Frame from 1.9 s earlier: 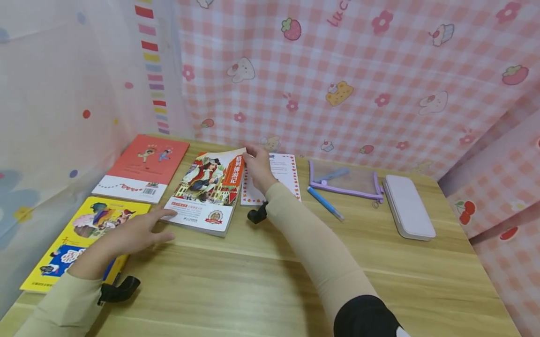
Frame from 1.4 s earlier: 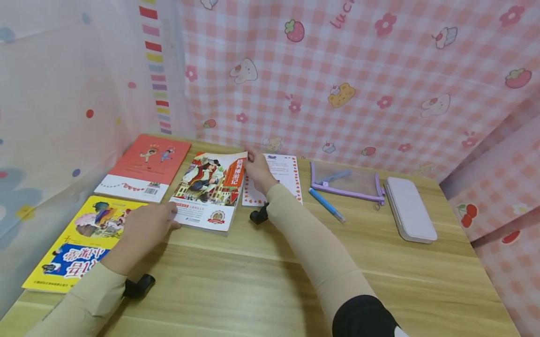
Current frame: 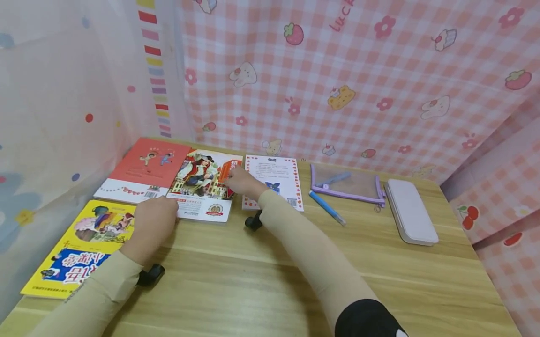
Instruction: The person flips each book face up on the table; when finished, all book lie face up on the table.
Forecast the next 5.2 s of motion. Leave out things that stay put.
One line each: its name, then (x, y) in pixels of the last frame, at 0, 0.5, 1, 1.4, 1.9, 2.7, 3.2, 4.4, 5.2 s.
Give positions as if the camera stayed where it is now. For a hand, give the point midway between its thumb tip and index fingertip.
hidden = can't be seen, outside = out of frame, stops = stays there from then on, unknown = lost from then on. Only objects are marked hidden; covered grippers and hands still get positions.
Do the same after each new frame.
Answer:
left hand: (175, 213) (175, 210) (203, 208) (241, 211) (249, 208) (248, 205) (246, 205) (245, 197) (242, 191)
right hand: (228, 181) (278, 158) (281, 163) (284, 167) (289, 164) (289, 167) (296, 160) (298, 154) (298, 154)

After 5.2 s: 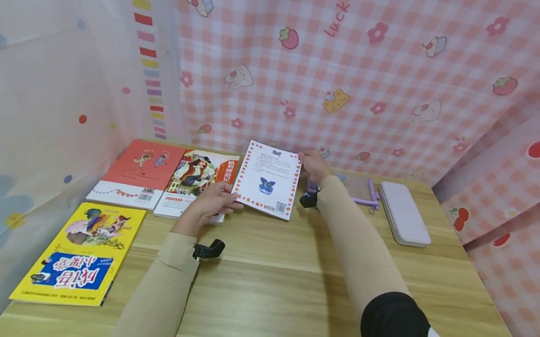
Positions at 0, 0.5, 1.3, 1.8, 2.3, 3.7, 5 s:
white book with red border and blue butterfly: (267, 179) (267, 173) (268, 167) (270, 164) (269, 161) (267, 156) (262, 159)
left hand: (237, 193) (232, 186) (232, 183) (234, 182) (235, 177) (234, 169) (233, 157)
right hand: (294, 156) (296, 153) (299, 148) (300, 146) (300, 146) (296, 148) (286, 155)

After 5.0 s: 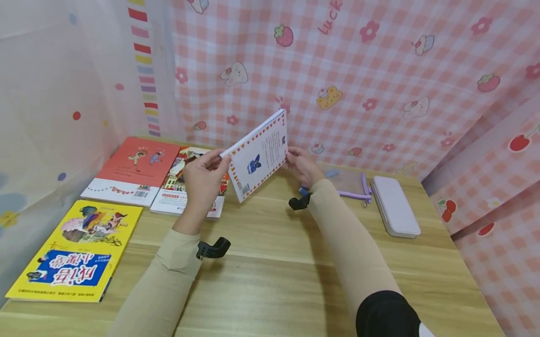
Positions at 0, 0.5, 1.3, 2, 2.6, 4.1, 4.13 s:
white book with red border and blue butterfly: (258, 155) (256, 160) (258, 161) (260, 162) (264, 166) (267, 154) (268, 154)
left hand: (229, 153) (229, 153) (231, 154) (233, 154) (246, 170) (245, 187) (245, 187)
right hand: (281, 151) (280, 148) (281, 131) (284, 127) (286, 128) (291, 119) (291, 118)

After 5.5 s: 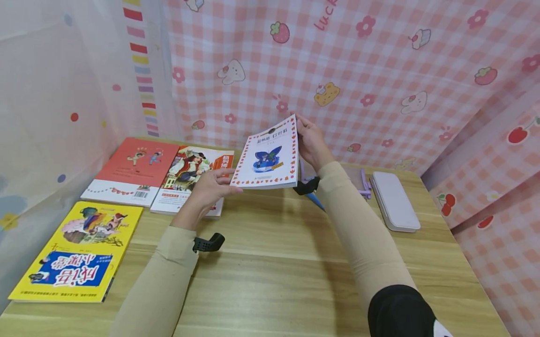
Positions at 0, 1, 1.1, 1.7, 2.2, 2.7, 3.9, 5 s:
white book with red border and blue butterfly: (268, 155) (266, 160) (265, 161) (265, 164) (264, 167) (265, 170) (264, 180) (264, 181)
left hand: (240, 179) (238, 179) (237, 178) (235, 178) (234, 179) (234, 184) (232, 199) (232, 200)
right hand: (292, 118) (292, 128) (292, 129) (291, 134) (290, 136) (289, 140) (287, 153) (285, 160)

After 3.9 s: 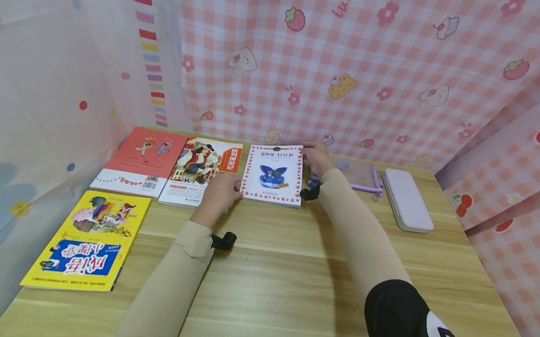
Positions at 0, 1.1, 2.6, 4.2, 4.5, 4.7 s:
left hand: (240, 194) (240, 194) (203, 172) (98, 173) (105, 167) (108, 167)
right hand: (297, 148) (295, 155) (292, 154) (292, 157) stops

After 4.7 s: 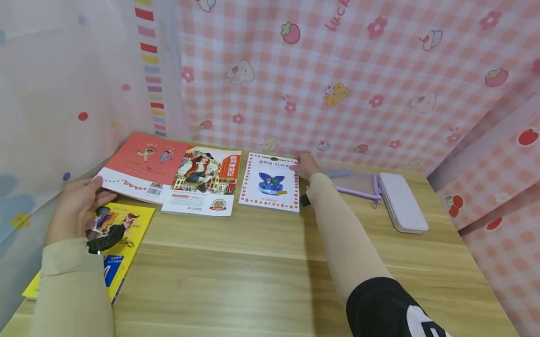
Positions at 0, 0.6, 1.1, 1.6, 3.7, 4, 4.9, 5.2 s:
red book with white strip: (143, 167) (142, 162) (142, 159) (142, 158) (154, 157) (153, 158) stops
left hand: (108, 177) (107, 172) (103, 167) (103, 163) unknown

